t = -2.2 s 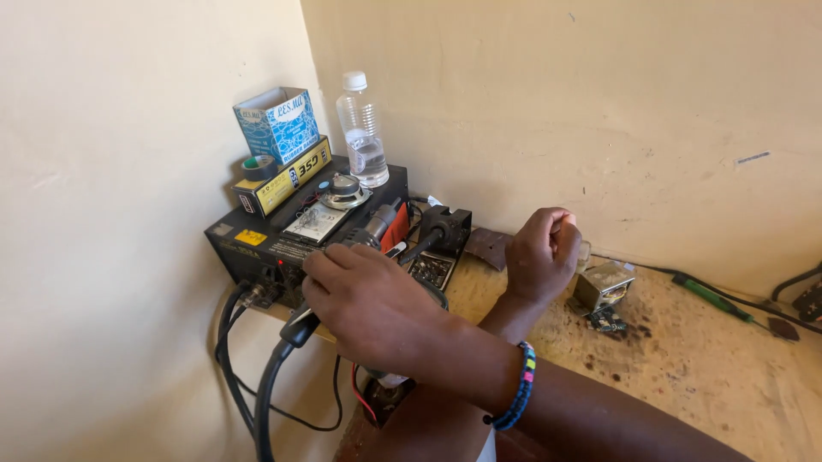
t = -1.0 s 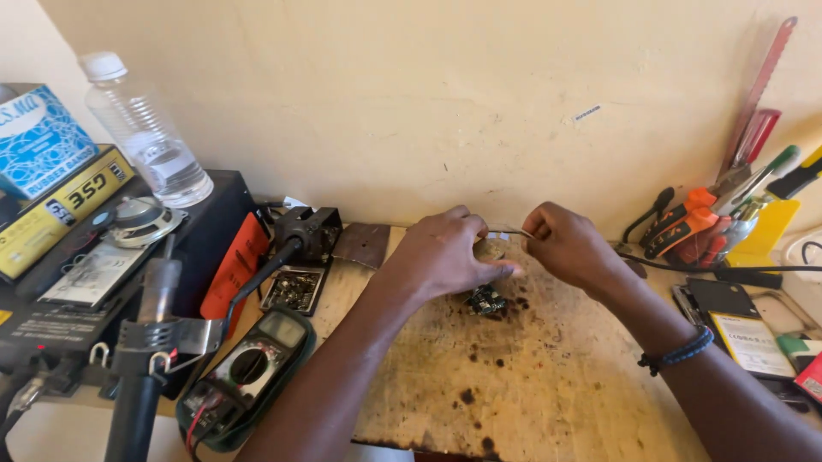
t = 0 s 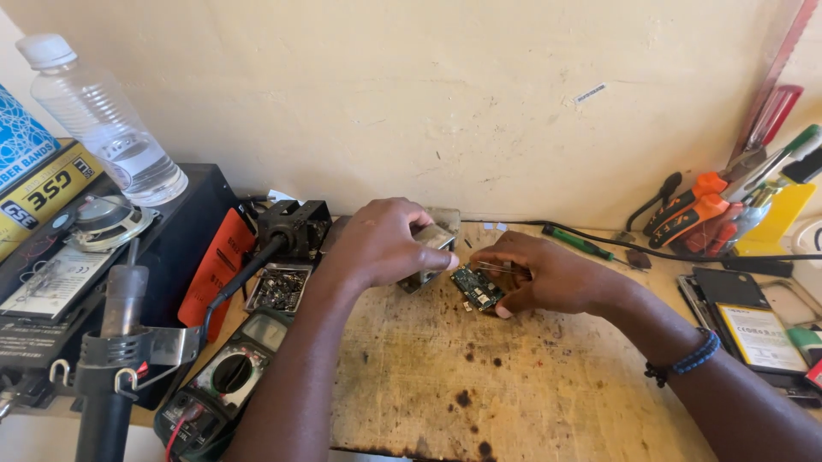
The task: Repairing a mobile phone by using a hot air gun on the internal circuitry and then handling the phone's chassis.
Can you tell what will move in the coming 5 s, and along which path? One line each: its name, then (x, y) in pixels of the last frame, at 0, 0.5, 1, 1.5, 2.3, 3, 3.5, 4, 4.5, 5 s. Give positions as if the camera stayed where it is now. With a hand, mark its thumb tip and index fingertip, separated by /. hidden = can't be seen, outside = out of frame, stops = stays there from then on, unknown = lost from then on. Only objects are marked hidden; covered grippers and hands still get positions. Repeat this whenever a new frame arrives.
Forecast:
metal tweezers: (503, 268) (517, 258) (516, 264) (522, 261) (524, 241) (522, 235) (541, 220) (541, 221) (527, 236) (525, 234)
small metal transformer block: (428, 253) (408, 261) stops
green phone circuit board: (477, 287) (472, 281) (469, 282) (475, 279) (493, 268) (495, 261) (498, 272) stops
left hand: (450, 257)/(423, 246) (434, 266)/(412, 251) (459, 192)/(463, 200) (446, 281)/(446, 267) (464, 269)/(458, 263) (472, 269)/(471, 267) (463, 252)/(464, 253) (474, 229)/(464, 229) (478, 227)/(453, 236) (475, 227)/(452, 237)
right hand: (501, 308)/(473, 256) (511, 274)/(495, 250) (501, 291)/(489, 269) (509, 273)/(501, 261) (515, 254)/(510, 239) (519, 247)/(512, 234) (536, 236)/(530, 223) (536, 222)/(523, 211) (519, 229)/(506, 226) (517, 229)/(506, 224)

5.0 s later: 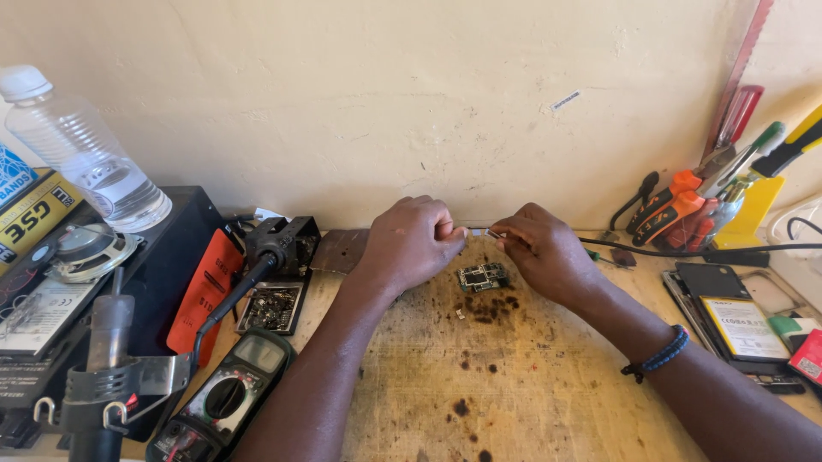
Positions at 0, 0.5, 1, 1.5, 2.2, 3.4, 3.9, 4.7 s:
metal tweezers: (511, 237) (506, 223) (468, 205) (463, 234) hidden (519, 406) stops
phone chassis with orange flex cable: (685, 304) (685, 304) (685, 304) (685, 304) hidden (711, 329) (700, 312) (626, 234)
left hand: (461, 235)/(439, 245) (535, 245)/(517, 224) (493, 202)/(486, 203) (495, 205)/(478, 225) (574, 392)/(525, 369) (679, 291)/(681, 278) (699, 265)/(699, 254) (579, 173)/(582, 162)
right hand: (502, 234)/(492, 230) (516, 198)/(517, 191) (512, 199)/(503, 202) (516, 222)/(515, 224) (513, 228)/(528, 245) (496, 229)/(499, 248) (498, 227)/(503, 247) (491, 243)/(504, 219)

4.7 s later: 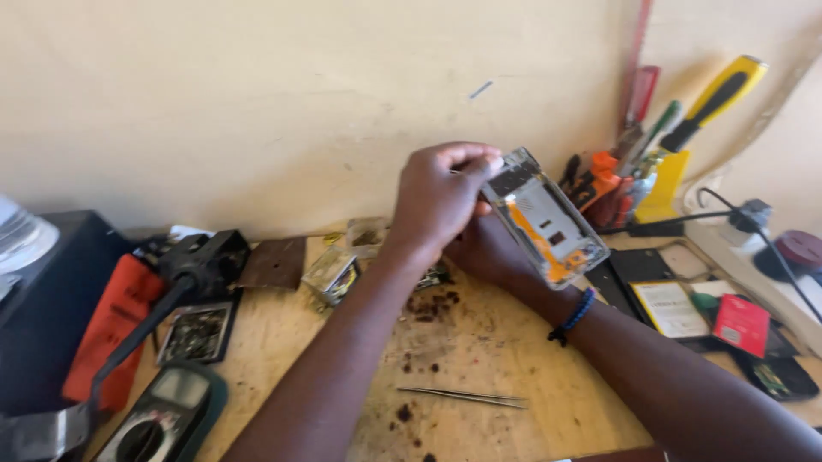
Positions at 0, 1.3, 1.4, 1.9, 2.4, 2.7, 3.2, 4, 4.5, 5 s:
green phone circuit board: (433, 276) (415, 276) (427, 268) (481, 248) stops
phone chassis with orange flex cable: (545, 218) (360, 192) (359, 190) (346, 187) (344, 187) (374, 196) (386, 202) (386, 199) (388, 201) (367, 192)
left hand: (496, 161)/(500, 149) (332, 153)/(361, 156) (337, 154)/(366, 154) (324, 160)/(356, 170) (333, 158)/(361, 158) (352, 163)/(376, 157) (329, 154)/(419, 171) (327, 154)/(424, 166) (329, 157)/(426, 169) (312, 152)/(404, 158)
right hand: (430, 237)/(441, 211) (437, 288)/(431, 260) (447, 288)/(441, 254) (381, 335)/(377, 325) (418, 253)/(418, 255) (435, 203)/(425, 204) (426, 211)/(418, 209) (428, 214)/(416, 214) (431, 213)/(417, 216) (424, 218)/(424, 221)

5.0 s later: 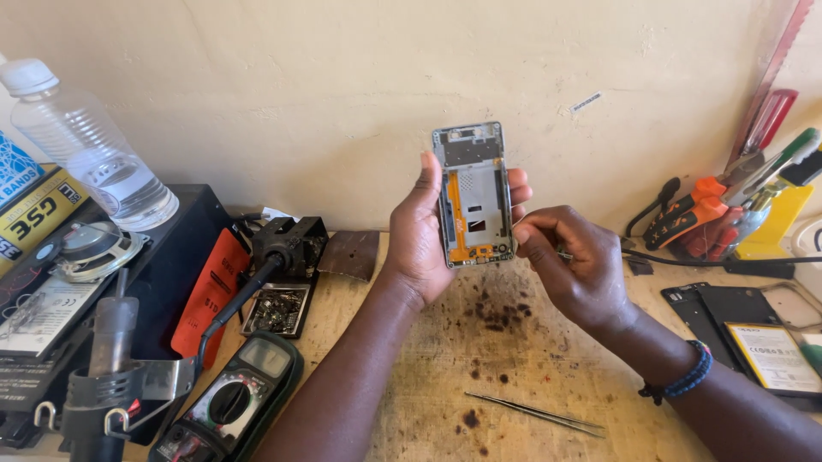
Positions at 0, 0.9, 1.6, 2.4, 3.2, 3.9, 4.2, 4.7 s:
metal tweezers: (534, 412) (537, 405) (537, 244) (537, 247) (527, 297) stops
phone chassis with orange flex cable: (474, 194) (438, 175) (439, 175) (430, 173) (482, 232) (482, 202) (479, 216) (475, 211)
thin metal wire: (545, 245) hidden hidden hidden hidden hidden (434, 133) hidden
left hand: (423, 150)/(510, 164) (384, 141)/(462, 134) (383, 140)/(464, 135) (375, 141)/(442, 124) (426, 175)/(490, 180) (465, 158)/(532, 198) (437, 171)/(501, 182) (436, 164)/(482, 190)
right hand: (519, 226)/(518, 228) (498, 388)/(503, 381) (531, 209)/(541, 204) (519, 245)/(510, 249) (348, 208)/(355, 196) (188, 216)/(187, 210) (484, 172)/(454, 159) (498, 204)/(475, 163)

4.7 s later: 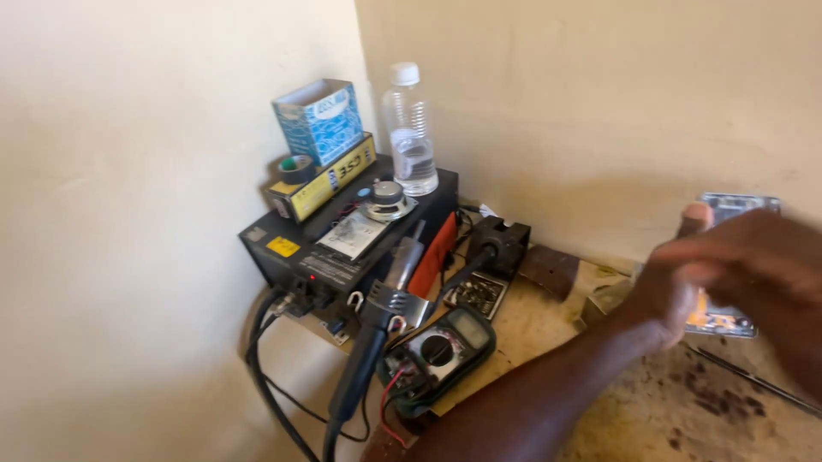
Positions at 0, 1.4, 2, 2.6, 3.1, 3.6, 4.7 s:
phone chassis with orange flex cable: (730, 266) (733, 284) (720, 243) (707, 231) stops
thin metal wire: hidden hidden (801, 301) (788, 297) (813, 289) (813, 287) (808, 294)
left hand: (699, 206)/(746, 247) (719, 233)/(795, 270) (666, 186)/(767, 220) (651, 176)/(763, 203) (651, 172)/(765, 199) (651, 174)/(760, 199) (650, 178)/(752, 203)
right hand: (769, 266)/(756, 216) (330, 350)/(296, 324) (807, 281)/(792, 269) (784, 281)/(787, 279) (794, 283)/(820, 281) (800, 283)/outside (792, 286)/outside

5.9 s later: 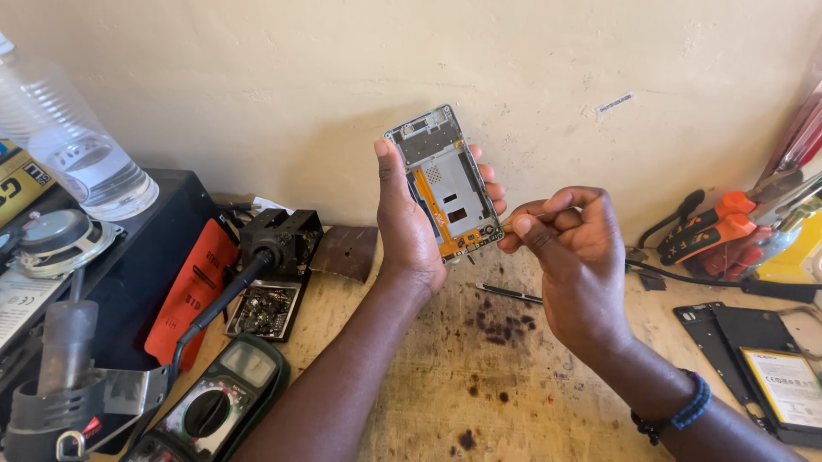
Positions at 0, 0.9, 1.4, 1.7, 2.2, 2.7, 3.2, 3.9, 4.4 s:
phone chassis with orange flex cable: (444, 182) (446, 183) (446, 183) (446, 187) (449, 197) (452, 198) (451, 201) (454, 206) (461, 208)
thin metal wire: (534, 219) (524, 224) (521, 227) (512, 233) (511, 239) (519, 231) (520, 225) (522, 230) (529, 228)
left hand: (373, 148)/(478, 146) (379, 145)/(485, 148) (381, 145)/(485, 147) (382, 148)/(483, 151) (393, 156)/(479, 165) (396, 158)/(478, 168) (391, 158)/(477, 168) (398, 165)/(476, 180) (409, 165)/(485, 179)
right hand: (523, 218)/(551, 205) (523, 226)/(545, 221) (519, 227)/(540, 226) (512, 234)/(517, 242) (508, 231)/(516, 236) (514, 230)/(530, 224) (524, 222)/(526, 210) (529, 219)/(525, 214) (532, 213)/(537, 208)

